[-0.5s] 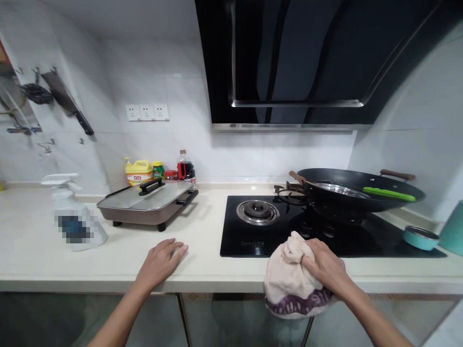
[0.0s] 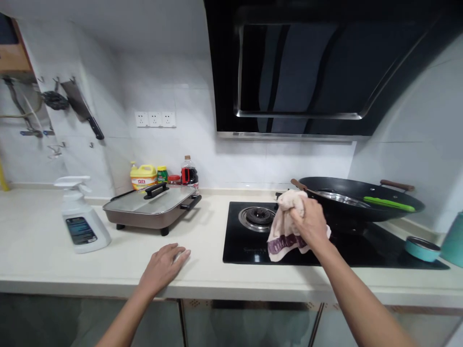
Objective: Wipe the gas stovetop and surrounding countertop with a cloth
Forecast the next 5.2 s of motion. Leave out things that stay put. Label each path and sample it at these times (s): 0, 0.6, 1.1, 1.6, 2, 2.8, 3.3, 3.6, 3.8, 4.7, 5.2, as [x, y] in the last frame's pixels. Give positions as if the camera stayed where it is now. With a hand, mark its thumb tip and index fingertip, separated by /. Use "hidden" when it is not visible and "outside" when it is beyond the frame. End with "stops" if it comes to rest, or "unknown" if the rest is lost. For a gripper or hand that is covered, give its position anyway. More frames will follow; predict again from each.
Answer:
pale pink cloth with purple band: [291, 225] [237, 244] [311, 256] [377, 257] [341, 235] [287, 218] [248, 251] [266, 254] [322, 260] [266, 275] [349, 263]
left hand: [188, 253]/[187, 252] [187, 251]/[185, 251] [185, 253]/[183, 250] [185, 252]/[182, 251] [186, 252]/[182, 251] [184, 253]/[181, 252] [184, 253]/[181, 250] [184, 251]/[181, 250] [185, 252]/[181, 250] [184, 247]/[181, 245] [232, 250]/[226, 245]
right hand: [292, 210]/[293, 200] [221, 258]/[224, 240] [306, 262]/[301, 247] [370, 249]/[376, 249] [331, 221]/[334, 227] [281, 222]/[283, 216] [241, 270]/[238, 250] [260, 271]/[255, 252] [311, 268]/[306, 252] [254, 300]/[256, 273] [346, 264]/[342, 251]

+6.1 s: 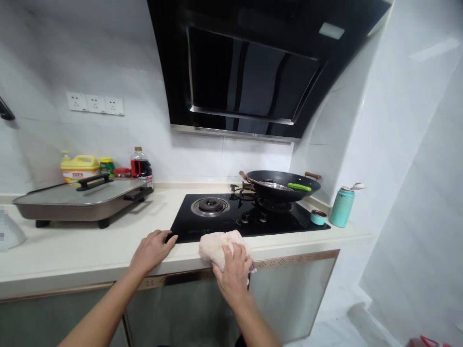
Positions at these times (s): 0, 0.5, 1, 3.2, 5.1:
pale pink cloth with purple band: [223, 248] [295, 247] [226, 257] [114, 282] [152, 275]
left hand: [176, 237]/[172, 235] [176, 238]/[173, 236] [176, 237]/[173, 237] [118, 299]/[126, 264] [161, 283]/[168, 258]
right hand: [216, 267]/[224, 247] [299, 258]/[298, 242] [222, 266]/[218, 251] unknown

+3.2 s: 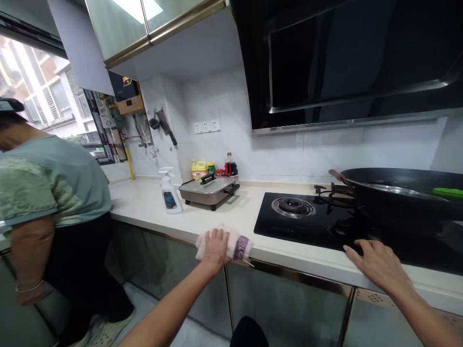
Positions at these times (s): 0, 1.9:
pale pink cloth with purple band: [223, 245] [247, 250]
left hand: [226, 258]/[229, 235] [254, 259]/[257, 241]

